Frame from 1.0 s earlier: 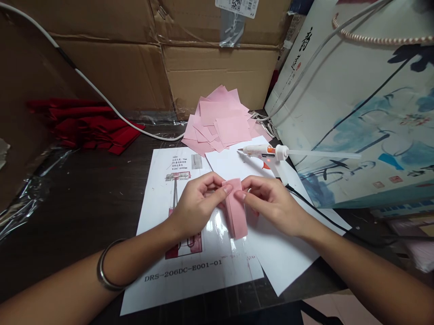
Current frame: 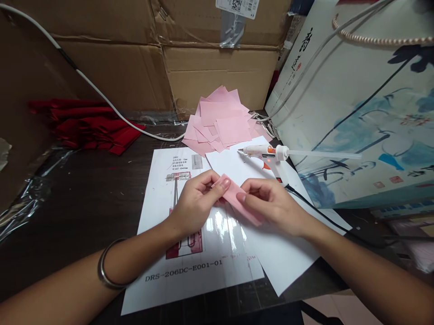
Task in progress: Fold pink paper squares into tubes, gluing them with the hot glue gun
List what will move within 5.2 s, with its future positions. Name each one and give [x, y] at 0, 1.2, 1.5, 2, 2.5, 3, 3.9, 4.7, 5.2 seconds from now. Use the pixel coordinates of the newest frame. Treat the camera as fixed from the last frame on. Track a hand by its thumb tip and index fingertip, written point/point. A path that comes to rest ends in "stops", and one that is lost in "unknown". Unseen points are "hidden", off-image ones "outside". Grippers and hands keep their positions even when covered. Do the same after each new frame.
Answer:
folded pink paper tube: [239, 200] [239, 177] [237, 170] [213, 161] [167, 126] [170, 131] stops
pink paper square: [233, 131] [233, 131] [233, 131] [233, 131] [233, 131] [233, 131] [235, 130] [256, 138] [264, 185]
left hand: [230, 182]/[223, 196] [224, 174]/[231, 183] [227, 177]/[227, 183] [214, 164]/[212, 172] [168, 131]/[165, 126] [167, 127]/[164, 123] [225, 142]/[225, 139] [218, 148]/[220, 149] [226, 194]/[233, 188]
right hand: [237, 195]/[246, 207] [255, 169]/[254, 174] [255, 170]/[258, 173] [235, 190]/[233, 190] [236, 193]/[233, 193] [235, 193]/[233, 192] [235, 197]/[231, 197] [250, 181]/[227, 180] [275, 162]/[244, 169]

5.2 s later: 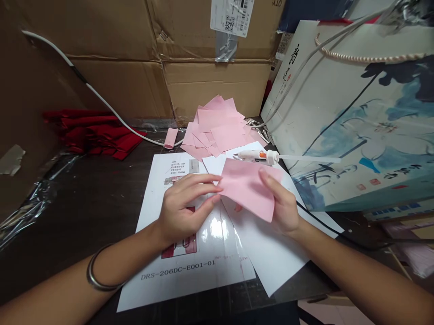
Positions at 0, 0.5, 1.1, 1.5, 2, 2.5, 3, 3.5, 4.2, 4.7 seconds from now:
pink paper square: [250, 188] [237, 184] [226, 191] [226, 194] [224, 191] [222, 194] [223, 193] [225, 186] [222, 197] [221, 196]
left hand: [217, 196]/[223, 191] [226, 208]/[235, 202] [223, 198]/[225, 190] [217, 197]/[224, 194] [212, 195]/[222, 198] [213, 191]/[219, 188] [216, 193]/[218, 179] [217, 193]/[208, 166] [214, 201]/[220, 180] [212, 194]/[217, 178]
right hand: [261, 167]/[234, 173] [238, 187]/[226, 180] [228, 202]/[211, 174] [231, 197]/[217, 183] [240, 186]/[233, 181] [243, 190]/[232, 187] [242, 189]/[234, 189] [239, 183]/[235, 172] [236, 202]/[231, 186] [233, 208]/[228, 194]

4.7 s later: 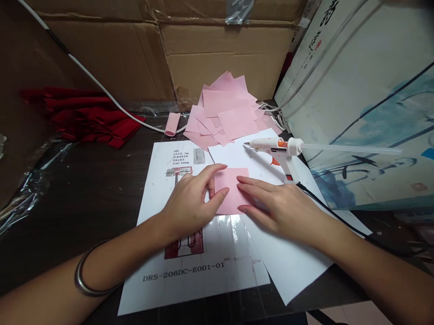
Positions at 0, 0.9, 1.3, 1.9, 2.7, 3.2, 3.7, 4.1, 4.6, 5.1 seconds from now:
left hand: [221, 188]/[226, 170] [215, 186]/[222, 170] [225, 194]/[230, 187] [229, 204]/[236, 193] [231, 207]/[238, 190] [232, 210]/[238, 191] stops
right hand: [245, 205]/[238, 188] [243, 207]/[230, 191] [249, 202]/[236, 186] [251, 200]/[242, 182] [252, 199]/[241, 180] [252, 200]/[242, 182] [253, 200]/[244, 182] [253, 200]/[242, 185] [254, 200]/[242, 185] [258, 196]/[244, 193]

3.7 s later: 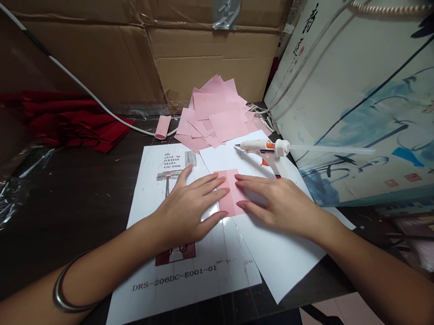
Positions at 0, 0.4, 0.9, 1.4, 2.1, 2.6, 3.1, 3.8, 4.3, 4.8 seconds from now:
left hand: [224, 212]/[230, 192] [225, 212]/[231, 191] [227, 213]/[234, 190] [226, 213]/[231, 190] [226, 213]/[233, 190] [213, 205]/[232, 190] [225, 206]/[231, 192] [216, 204]/[225, 192] [211, 193]/[217, 203] [211, 186]/[214, 190]
right hand: [244, 201]/[236, 184] [245, 201]/[233, 187] [245, 201]/[234, 187] [248, 198]/[235, 195] [235, 210]/[228, 204] [235, 220]/[230, 215] [237, 239]/[231, 234] [239, 218]/[221, 210] stops

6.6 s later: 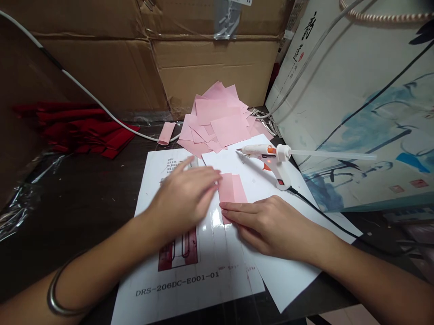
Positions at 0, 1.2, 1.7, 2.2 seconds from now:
white hot glue gun: [270, 155] [270, 155] [269, 156] [279, 169]
left hand: [212, 185]/[219, 178] [231, 211]/[228, 198] [233, 214]/[231, 198] [232, 212]/[232, 196]
right hand: [242, 225]/[223, 219] [276, 198]/[295, 159] [263, 168]/[262, 166] [273, 178]/[275, 186]

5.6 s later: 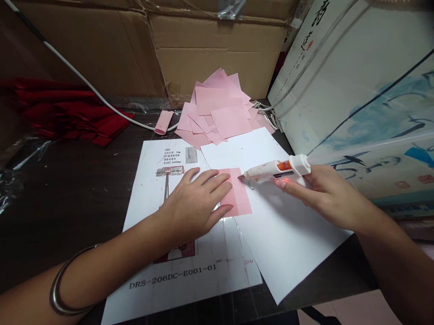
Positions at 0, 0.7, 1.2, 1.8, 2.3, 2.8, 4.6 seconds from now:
white hot glue gun: [282, 172] [291, 184] [299, 194] [298, 194] [297, 194] [297, 192] [282, 184]

